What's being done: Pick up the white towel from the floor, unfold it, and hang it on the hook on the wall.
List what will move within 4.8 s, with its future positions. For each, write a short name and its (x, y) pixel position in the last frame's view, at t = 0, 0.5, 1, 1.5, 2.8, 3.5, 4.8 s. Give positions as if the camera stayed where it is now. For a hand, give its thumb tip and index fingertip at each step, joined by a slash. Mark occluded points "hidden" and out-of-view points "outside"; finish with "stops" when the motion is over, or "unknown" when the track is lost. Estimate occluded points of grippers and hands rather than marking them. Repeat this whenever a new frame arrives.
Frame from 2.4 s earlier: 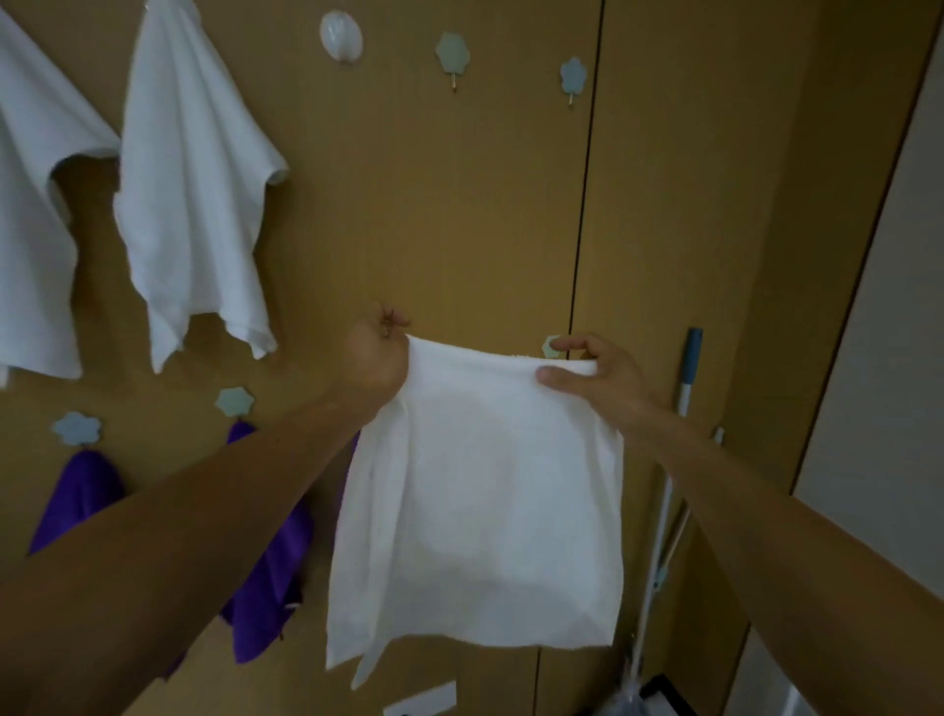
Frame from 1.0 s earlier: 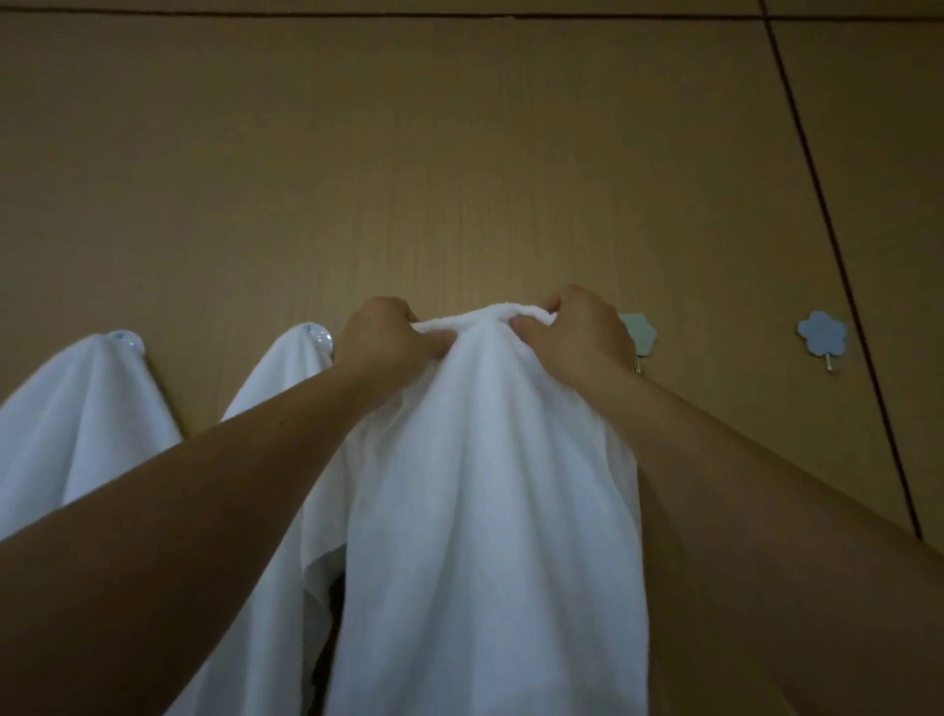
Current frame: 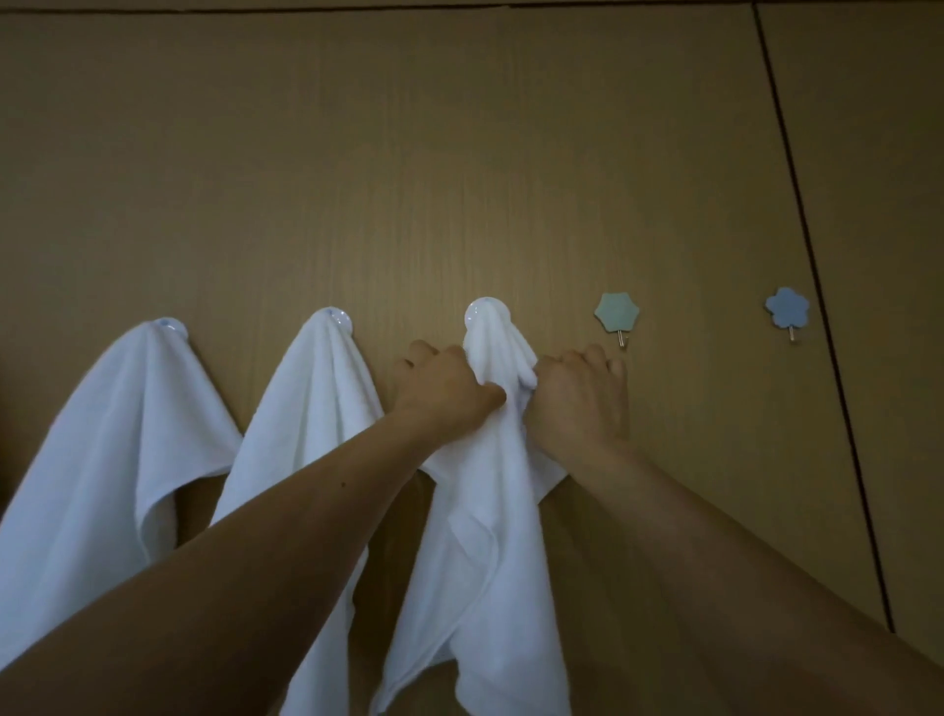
white towel: (484, 509) (513, 526) (519, 481) (495, 504) hidden hidden hidden
left hand: (496, 379)/(469, 374) (485, 393)/(464, 401) (501, 560)/(503, 569) outside unknown
right hand: (538, 387)/(542, 395) (506, 394)/(523, 404) (560, 599)/(553, 640) outside unknown

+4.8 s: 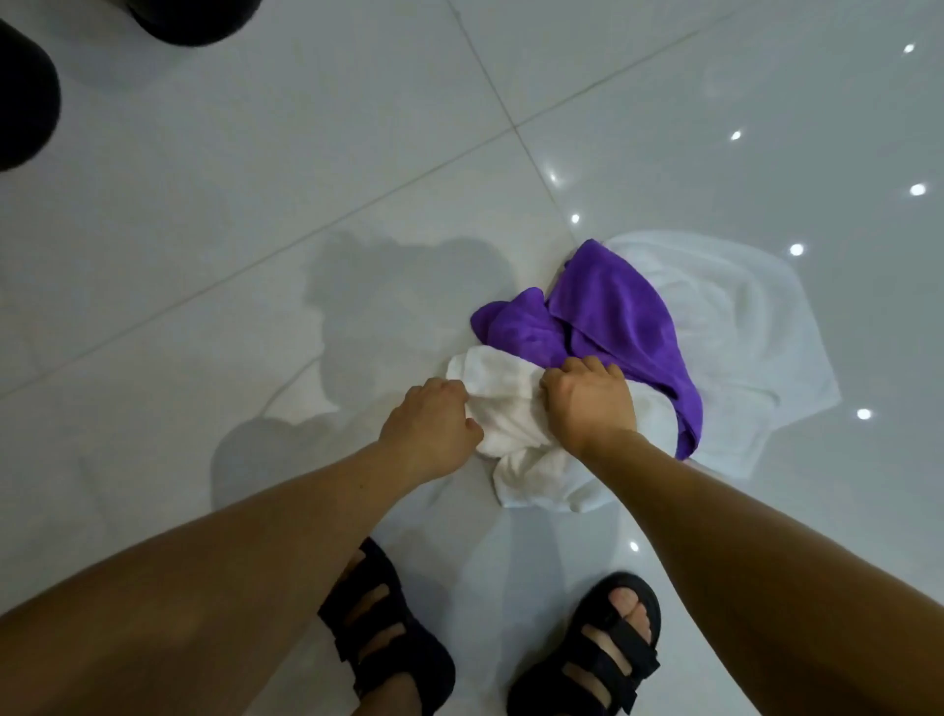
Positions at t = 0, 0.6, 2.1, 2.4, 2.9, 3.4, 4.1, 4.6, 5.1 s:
white towel: (538, 428) (505, 444) hidden hidden hidden hidden hidden hidden hidden
left hand: (474, 417)/(462, 395) (470, 346)/(498, 251) unknown
right hand: (552, 389)/(551, 381) (563, 341)/(572, 381) unknown

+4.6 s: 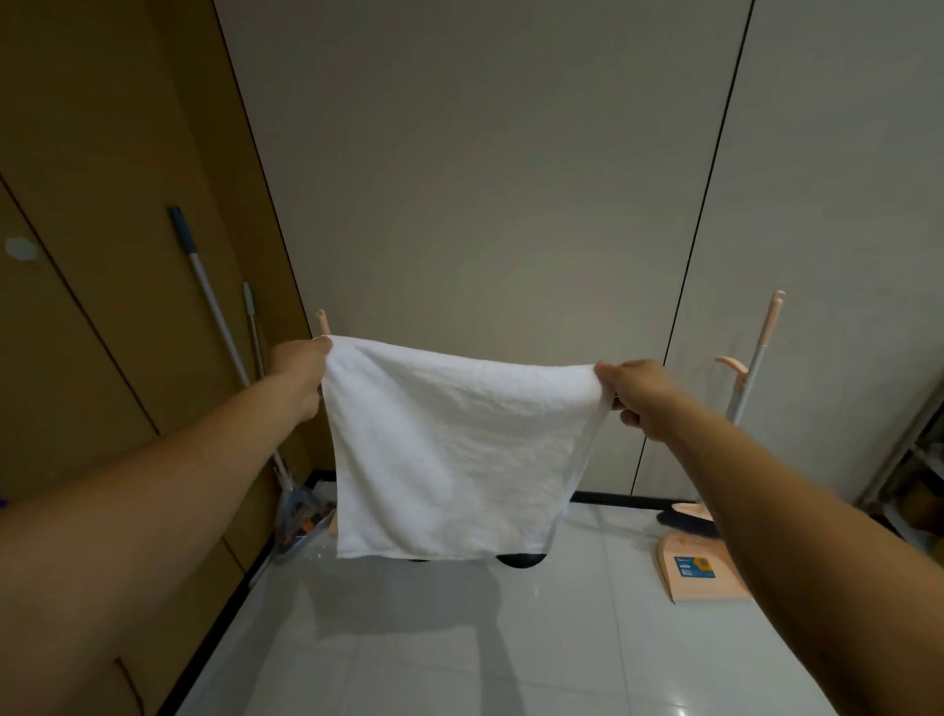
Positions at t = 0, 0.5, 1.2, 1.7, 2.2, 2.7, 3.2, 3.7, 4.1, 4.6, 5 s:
white towel: (460, 450) (450, 458) (329, 462) (219, 443) (159, 394) (96, 315) outside outside outside outside outside
left hand: (330, 341)/(333, 346) (285, 351)/(280, 336) (157, 386)/(178, 377) (80, 383)/(62, 390) (1, 315)/outside (32, 252)/outside outside outside outside outside outside
right hand: (598, 368)/(601, 392) (561, 353)/(562, 365) (414, 377)/(429, 370) (305, 333)/(314, 343) (222, 275)/(225, 272) (75, 239)/(99, 233) outside outside outside outside outside

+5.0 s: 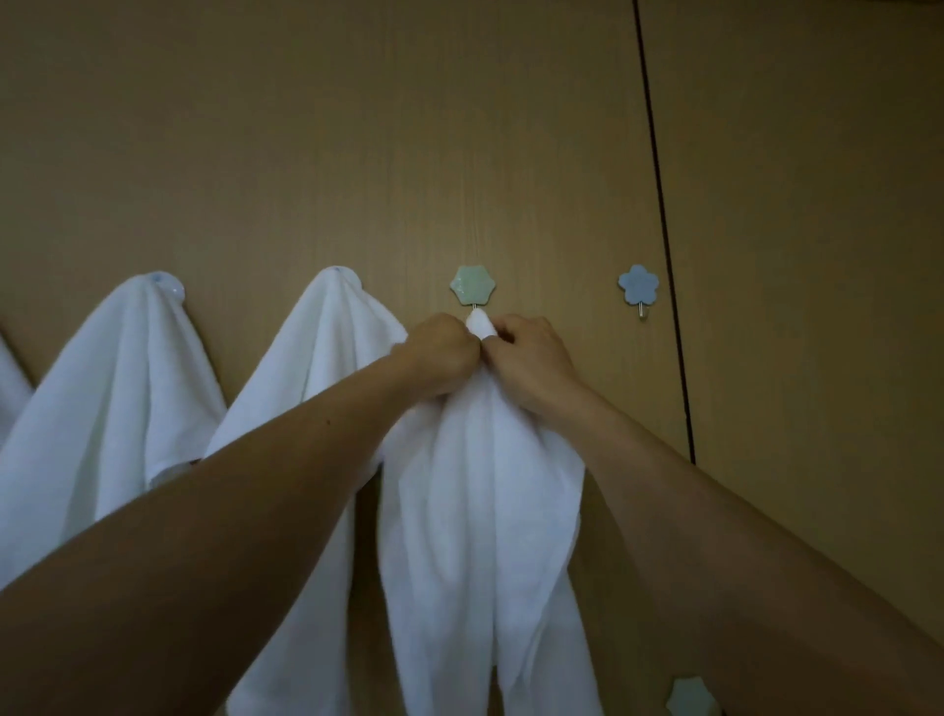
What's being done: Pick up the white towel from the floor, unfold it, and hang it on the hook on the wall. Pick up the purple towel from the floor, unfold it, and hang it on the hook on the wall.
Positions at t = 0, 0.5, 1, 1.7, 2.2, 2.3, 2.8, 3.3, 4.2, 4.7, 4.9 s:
white towel: (484, 517) (509, 574) (449, 578) (427, 684) stops
left hand: (464, 337)/(468, 360) (482, 371)/(486, 391) (481, 590)/(490, 596) unknown
right hand: (482, 327)/(475, 329) (488, 385)/(492, 400) (512, 617)/(532, 586) unknown

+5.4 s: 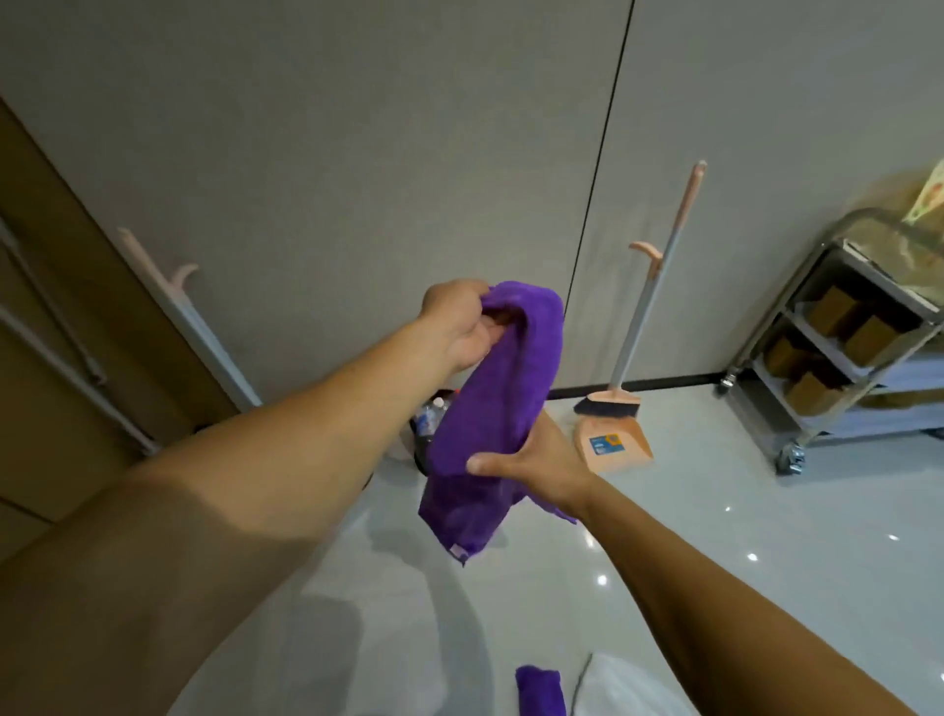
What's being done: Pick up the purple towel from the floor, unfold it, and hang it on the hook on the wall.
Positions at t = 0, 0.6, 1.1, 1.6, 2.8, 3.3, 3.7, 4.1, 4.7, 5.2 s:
purple towel: (494, 421) (377, 466) (281, 485) (193, 531) outside outside outside outside outside outside
left hand: (490, 302)/(504, 290) (359, 387)/(357, 379) (215, 382)/(268, 384) (67, 427)/(169, 412) outside outside outside outside outside outside
right hand: (464, 462)/(488, 406) (346, 276)/(348, 313) (238, 436)/(271, 419) (78, 448)/(128, 436) outside outside outside outside/(11, 299) outside outside

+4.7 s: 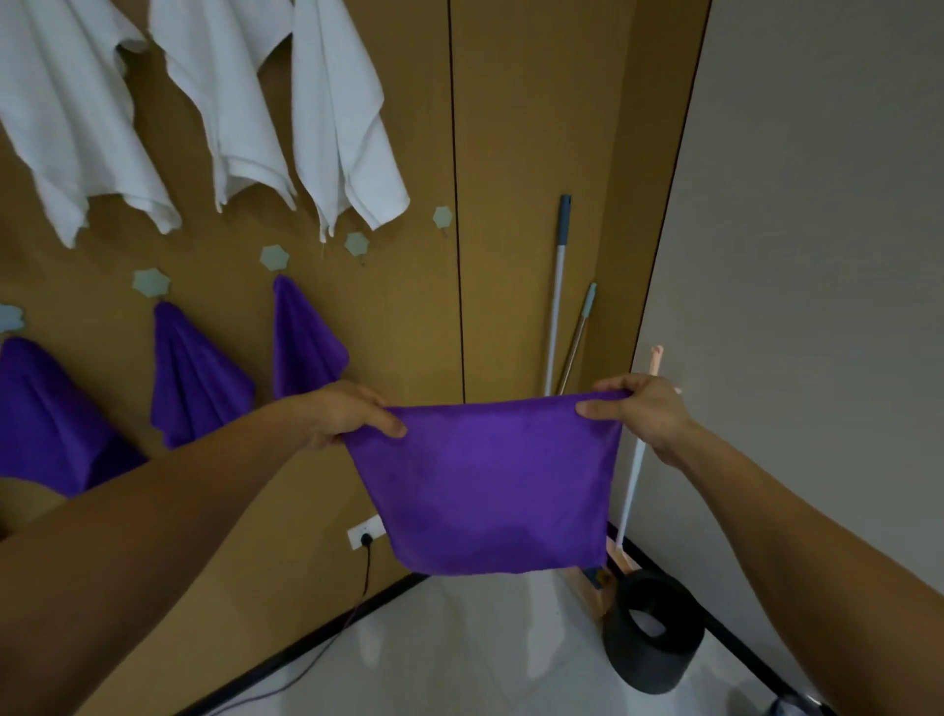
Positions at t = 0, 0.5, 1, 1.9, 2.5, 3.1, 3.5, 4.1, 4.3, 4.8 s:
purple towel: (491, 484) (470, 439) (393, 384) (378, 303) (385, 323) stops
left hand: (405, 441)/(401, 430) (367, 370)/(345, 383) (326, 299)/(332, 298) (339, 249)/(336, 264) (362, 292)/(366, 299) (370, 302)/(375, 303) (359, 338)/(362, 323) (373, 312)/(364, 296) (372, 341)/(373, 329) (372, 308)/(358, 292)
right hand: (576, 408)/(591, 394) (549, 338)/(564, 339) (415, 299)/(424, 306) (376, 241)/(382, 251) (373, 268)/(386, 279) (379, 300)/(372, 277) (387, 318)/(379, 302) (388, 310)/(376, 291) (399, 311)/(385, 303) (392, 317)/(383, 311)

